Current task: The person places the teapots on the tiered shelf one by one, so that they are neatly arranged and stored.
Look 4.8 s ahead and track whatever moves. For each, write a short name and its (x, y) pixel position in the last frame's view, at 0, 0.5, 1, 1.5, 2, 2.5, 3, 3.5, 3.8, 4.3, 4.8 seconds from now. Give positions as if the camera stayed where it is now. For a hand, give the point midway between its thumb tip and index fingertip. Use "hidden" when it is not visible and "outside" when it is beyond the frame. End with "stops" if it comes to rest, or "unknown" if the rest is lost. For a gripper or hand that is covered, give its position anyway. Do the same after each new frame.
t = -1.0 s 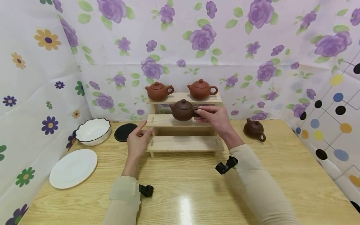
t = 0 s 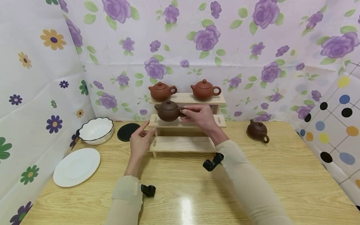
dark brown clay teapot: (168, 111) (162, 114) stops
right hand: (181, 110) (174, 112) (172, 113) (173, 113) (174, 113) (173, 113) (173, 113) (179, 108) (196, 103) (238, 110) (264, 126)

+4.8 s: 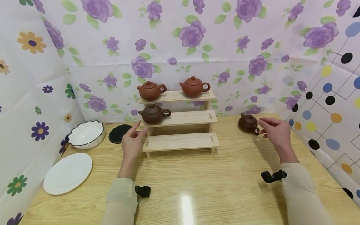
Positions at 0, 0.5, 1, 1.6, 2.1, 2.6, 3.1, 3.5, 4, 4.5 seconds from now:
dark brown clay teapot: (248, 124) (248, 124) (248, 124) (248, 124) (248, 123) (247, 122) (244, 118) (240, 116) (234, 113) (228, 110)
right hand: (254, 119) (256, 124) (252, 127) (251, 127) (252, 127) (252, 125) (251, 121) (248, 120) (243, 115) (238, 112)

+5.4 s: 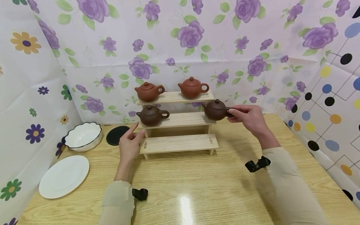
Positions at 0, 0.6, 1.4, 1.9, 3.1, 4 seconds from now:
dark brown clay teapot: (215, 110) (205, 112) (198, 112) stops
right hand: (226, 110) (215, 110) (208, 110) stops

